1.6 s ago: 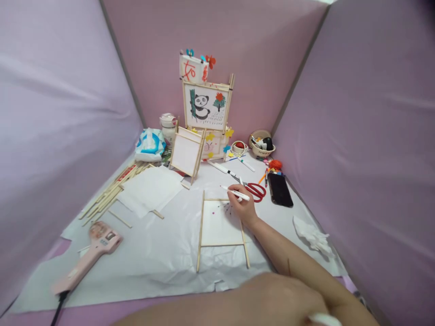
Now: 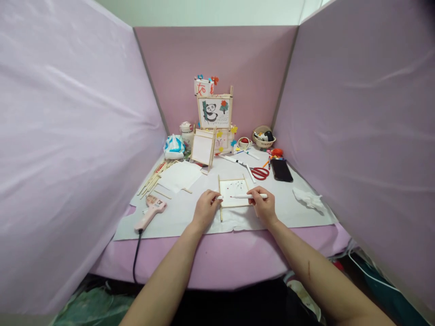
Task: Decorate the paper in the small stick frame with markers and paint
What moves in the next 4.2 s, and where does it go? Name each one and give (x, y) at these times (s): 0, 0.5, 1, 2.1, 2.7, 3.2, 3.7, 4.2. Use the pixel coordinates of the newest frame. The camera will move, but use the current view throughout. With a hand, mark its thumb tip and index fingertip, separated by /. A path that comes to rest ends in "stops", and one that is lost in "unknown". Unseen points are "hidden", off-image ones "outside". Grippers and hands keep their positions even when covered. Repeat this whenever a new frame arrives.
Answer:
white marker with pink tip: (249, 197) (244, 197) (239, 197) (256, 174) (248, 164) (243, 159) stops
stick frame with blank white paper: (203, 148) (203, 148) (203, 148) (203, 148) (203, 148) (203, 146) (190, 155) (184, 177)
left hand: (222, 197)/(220, 197) (224, 198)/(222, 198) (227, 201)/(226, 199) (229, 193)/(227, 184) (216, 177)/(213, 175) (215, 180)/(214, 179) (220, 184)/(221, 182) (221, 186)/(222, 187)
right hand: (251, 190)/(248, 196) (246, 193)/(243, 197) (242, 193)/(239, 198) (250, 170)/(247, 174) (231, 159)/(230, 154) (208, 146)/(208, 147) (198, 149)/(198, 145) (186, 169)/(187, 170)

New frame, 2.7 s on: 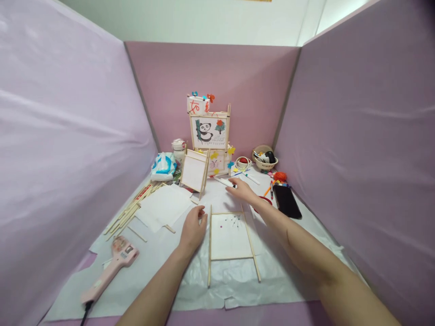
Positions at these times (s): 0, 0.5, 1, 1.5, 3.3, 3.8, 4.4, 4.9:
white marker with pink tip: (249, 192) (243, 183) stops
stick frame with blank white paper: (194, 171) (195, 170) (177, 184) (169, 210) (170, 204) stops
left hand: (208, 212)/(205, 208) (208, 215)/(207, 214) (213, 223)/(215, 220) (214, 225)/(215, 225) (213, 231)/(218, 230) (212, 228)/(218, 228) (211, 224)/(217, 224) (208, 184)/(207, 183)
right hand: (227, 188)/(227, 180) (201, 171)/(202, 171) (188, 177)/(188, 172) (173, 198)/(175, 199) (174, 166)/(176, 163) (183, 173)/(179, 172) (221, 175)/(222, 179) (238, 174)/(240, 172)

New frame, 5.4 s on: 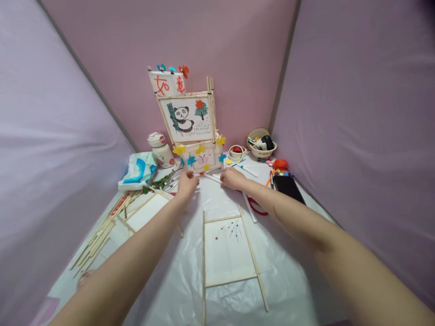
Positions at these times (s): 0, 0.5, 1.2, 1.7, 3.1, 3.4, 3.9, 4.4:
white marker with yellow tip: (215, 179) (208, 182) (277, 263) (343, 239) (235, 231) (236, 233) (232, 232) (232, 230)
right hand: (219, 181)/(219, 177) (220, 183)/(217, 183) (261, 264)/(258, 281) (318, 229)/(325, 260) (227, 233)/(225, 231) (226, 234)/(227, 236) (222, 232)/(224, 236) (223, 231)/(224, 235)

